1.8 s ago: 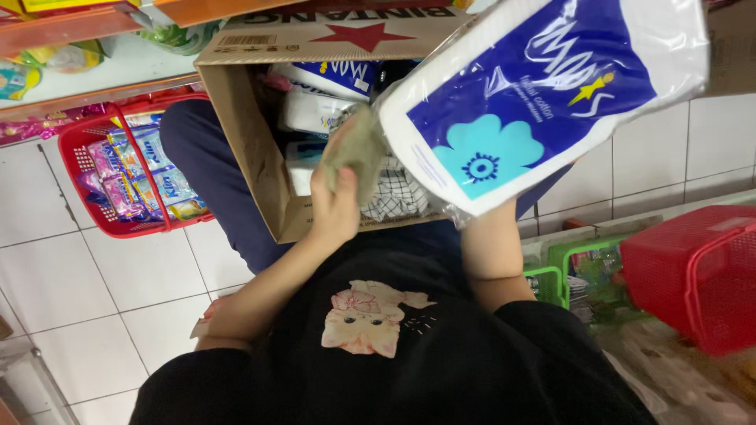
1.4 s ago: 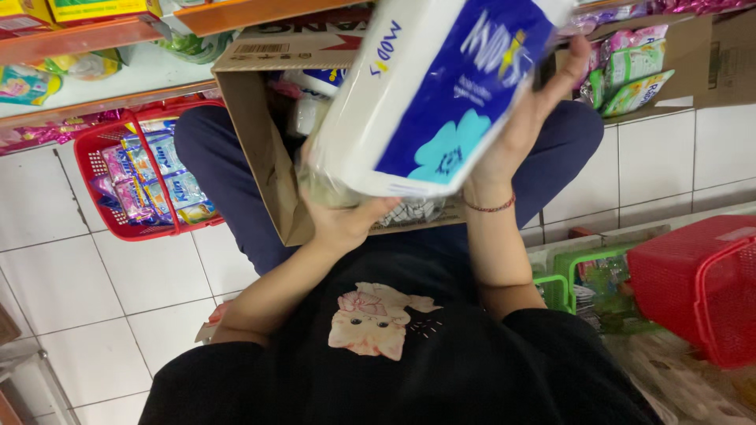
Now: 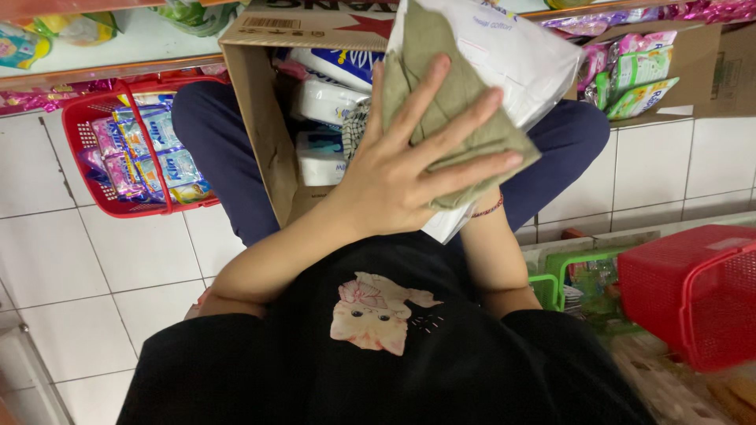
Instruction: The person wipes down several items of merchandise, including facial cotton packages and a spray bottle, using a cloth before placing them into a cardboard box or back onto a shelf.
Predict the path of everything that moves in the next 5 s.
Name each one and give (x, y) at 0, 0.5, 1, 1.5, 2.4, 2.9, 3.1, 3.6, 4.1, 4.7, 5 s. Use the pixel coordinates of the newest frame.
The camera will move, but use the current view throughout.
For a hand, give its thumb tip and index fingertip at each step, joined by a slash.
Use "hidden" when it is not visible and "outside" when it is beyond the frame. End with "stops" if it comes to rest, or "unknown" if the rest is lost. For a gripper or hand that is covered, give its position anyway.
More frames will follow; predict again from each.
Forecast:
large rectangular Modis facial cotton pack: (502, 77) (592, 108) (577, 130) (567, 122) (547, 93) (505, 122) (470, 108) (529, 106) (520, 97) (463, 180) (506, 157)
olive green cloth: (446, 106) (399, 119) (357, 111) stops
black and white checkered cloth: (353, 128) (353, 128) (407, 146) (437, 112) (442, 157) (418, 138) (377, 154) (413, 165) (428, 153) (361, 74) (316, 116)
left hand: (469, 165)/(515, 159) (399, 158)/(417, 141) (391, 210)/(422, 170) (369, 114)/(410, 94) (494, 233)/(529, 231) (420, 236)/(393, 129) (432, 227)/(380, 140) (462, 267)/(499, 270) (512, 233)/(544, 248) (382, 102)/(396, 66) (355, 142)/(369, 116)
right hand: (508, 134)/(482, 56) (604, 125)/(587, 56) (620, 162)/(608, 87) (596, 161)/(580, 88) (509, 159)/(495, 87) (484, 118)/(491, 47) (510, 132)/(510, 54) (506, 158)/(495, 79) (481, 164)/(469, 87) (470, 159)/(456, 81) (463, 157)/(448, 70)

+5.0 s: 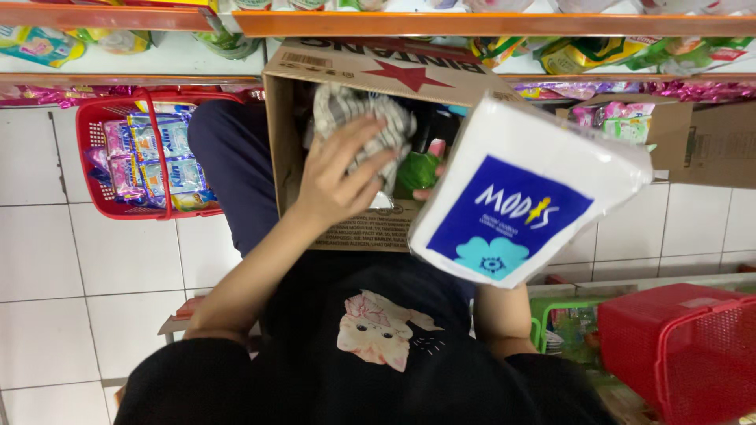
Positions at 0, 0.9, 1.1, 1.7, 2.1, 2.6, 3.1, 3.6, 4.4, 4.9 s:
large rectangular Modis facial cotton pack: (520, 195) (222, 101) (184, 4) outside hidden hidden hidden hidden hidden outside
black and white checkered cloth: (360, 130) outside stops
left hand: (381, 165)/(398, 142) (172, 187)/(35, 134) (105, 182)/outside unknown
right hand: (481, 189)/(473, 113) (293, 199)/(291, 112) (245, 166)/(229, 129) outside outside outside unknown

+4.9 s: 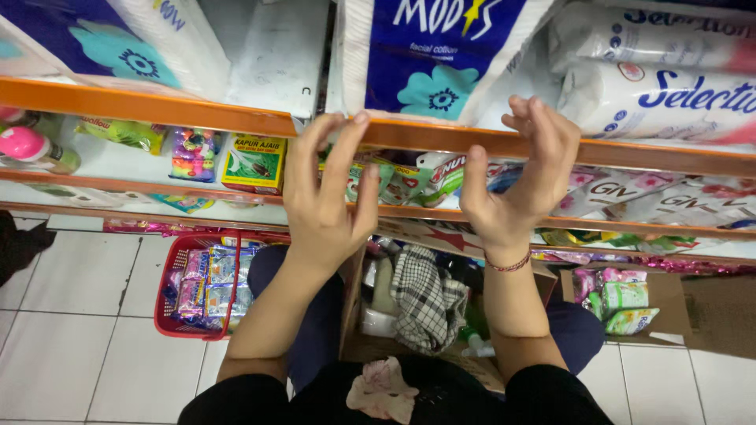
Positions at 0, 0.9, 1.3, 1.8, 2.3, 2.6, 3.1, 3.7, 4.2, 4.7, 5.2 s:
olive green cloth: (383, 287) (383, 287) (383, 287) (383, 287) (383, 287) (383, 287) (383, 287) (383, 287) (436, 225) (433, 220) (467, 217)
black and white checkered cloth: (425, 299) (423, 263) (438, 276) (465, 244) stops
Modis round cotton pad sleeve: hidden (417, 203) (417, 203) (419, 212) (424, 215) (426, 216) (445, 233) (496, 254) (513, 277) (510, 278) (497, 258)
left hand: (367, 163)/(358, 118) (425, 268)/(426, 243) (440, 254)/(442, 248) (404, 210)/(387, 178) (410, 216)/(398, 186) (403, 211)/(383, 183) (436, 248)/(452, 243) (434, 255)/(438, 239) (408, 276)/(427, 238) (403, 246)/(429, 231) (436, 255)/(428, 217)
right hand: (481, 143)/(531, 106) (485, 244)/(486, 231) (453, 250)/(452, 234) (442, 258)/(444, 241) (441, 257)/(442, 241) (441, 259)/(441, 244) (443, 257)/(459, 220) (507, 274)/(477, 245) (541, 274)/(491, 241) (542, 270)/(488, 238) (527, 267)/(488, 243)

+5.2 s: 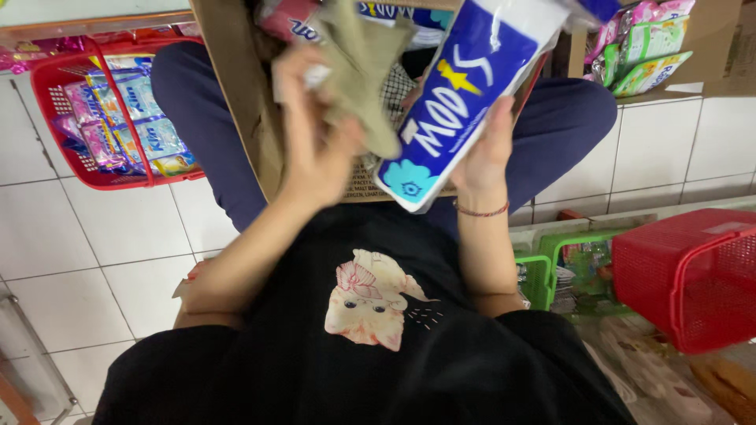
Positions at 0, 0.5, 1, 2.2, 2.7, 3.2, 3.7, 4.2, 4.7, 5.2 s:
olive green cloth: (360, 71) hidden (477, 171) hidden (564, 176) hidden (494, 220) (339, 106) (345, 116) (345, 116)
black and white checkered cloth: (399, 94) (399, 94) (399, 94) (399, 94) (399, 94) (399, 94) (399, 94) (399, 94) (431, 151) (577, 189)
Modis round cotton pad sleeve: (467, 94) (419, 185) (612, 101) (427, 153) (475, 84) (388, 157) (548, 84) (606, 121) (542, 128) (432, 138)
left hand: (368, 122)/(335, 57) (464, 126)/(481, 53) (424, 200)/(439, 171) (451, 140)/(479, 71) (461, 220)/(491, 169) (362, 94)/outside (425, 248)/(455, 230) (361, 144)/(351, 100) (375, 169)/(401, 131) (443, 180)/(451, 140)
right hand: (514, 93)/(450, 67) (458, 123)/(458, 76) (669, 136)/(609, 71) (450, 149)/(426, 111) (507, 127)/(458, 91) (406, 174)/(402, 128) (560, 129)/(499, 88) (617, 159)/(562, 104) (554, 160)/(522, 113) (437, 168)/(428, 127)

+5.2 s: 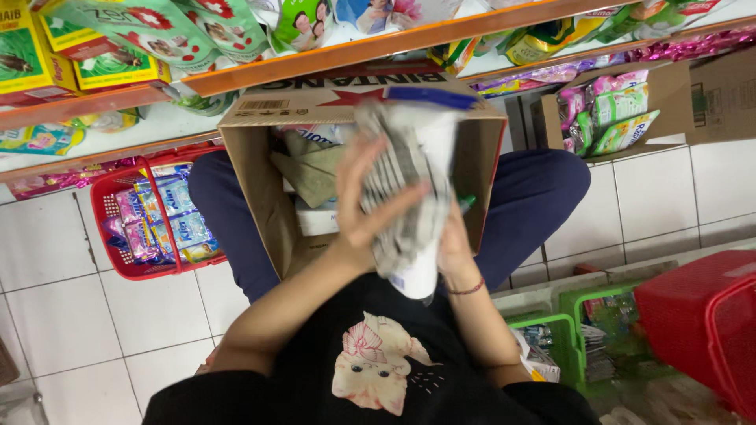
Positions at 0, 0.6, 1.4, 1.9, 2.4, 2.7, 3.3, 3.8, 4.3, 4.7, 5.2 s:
black and white checkered cloth: (399, 189) (398, 236) (397, 222) (370, 119) (414, 213) (361, 107) (362, 192) (363, 253) stops
Modis round cotton pad sleeve: (425, 183) (511, 153) (469, 116) (409, 199) (415, 142) (423, 185) (560, 120) (522, 116) outside outside outside
left hand: (429, 217)/(428, 181) (401, 283)/(402, 244) (420, 260)/(433, 262) (400, 159)/(400, 138) (424, 245)/(434, 242) (404, 139)/(410, 108) (394, 229)/(389, 195) (374, 177)/(336, 147) (368, 70)/outside outside outside
right hand: (435, 210)/(425, 174) (534, 186)/(470, 139) (487, 184)/(469, 126) (431, 193)/(407, 160) (454, 178)/(411, 166) (446, 208)/(414, 170) (561, 171)/(521, 105) (531, 179)/(533, 102) outside outside outside

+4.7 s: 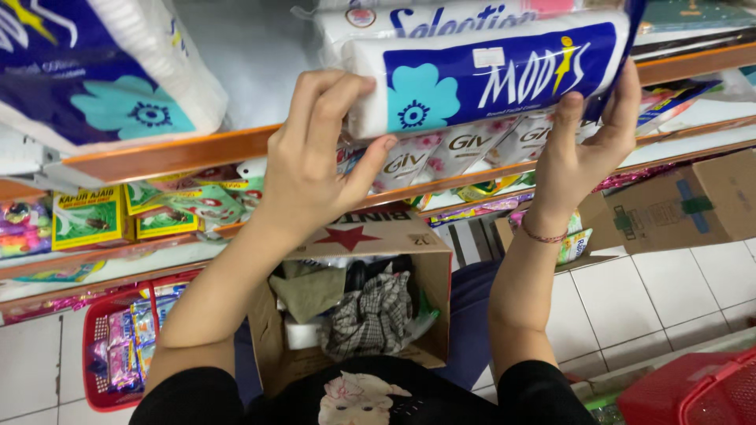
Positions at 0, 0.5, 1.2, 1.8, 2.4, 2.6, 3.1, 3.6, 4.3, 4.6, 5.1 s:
Modis round cotton pad sleeve: (490, 73) (465, 70) (463, 62) (457, 69) (448, 81) (446, 81) (452, 106) hidden hidden hidden hidden
Modis round cotton pad sleeve: hidden hidden hidden hidden hidden hidden hidden (394, 224) (414, 208) (408, 212) (487, 275)
left hand: (390, 133)/(359, 82) (369, 127)/(340, 84) (368, 120)/(337, 91) (355, 124)/(330, 86) (352, 130)/(339, 79) (347, 128)/(340, 83) (350, 161)/(329, 111) (390, 258)/(388, 248) (454, 234)/(468, 222) (457, 239)/(453, 236) (467, 306)/(485, 298)
right hand: (572, 86)/(630, 58) (540, 81)/(600, 53) (532, 77)/(598, 37) (552, 77)/(592, 57) (540, 81)/(558, 76) (533, 88)/(555, 85) (552, 109)/(591, 96) (503, 219)/(510, 205) (495, 259)/(492, 249) (489, 259)/(487, 248) (467, 269)/(491, 235)

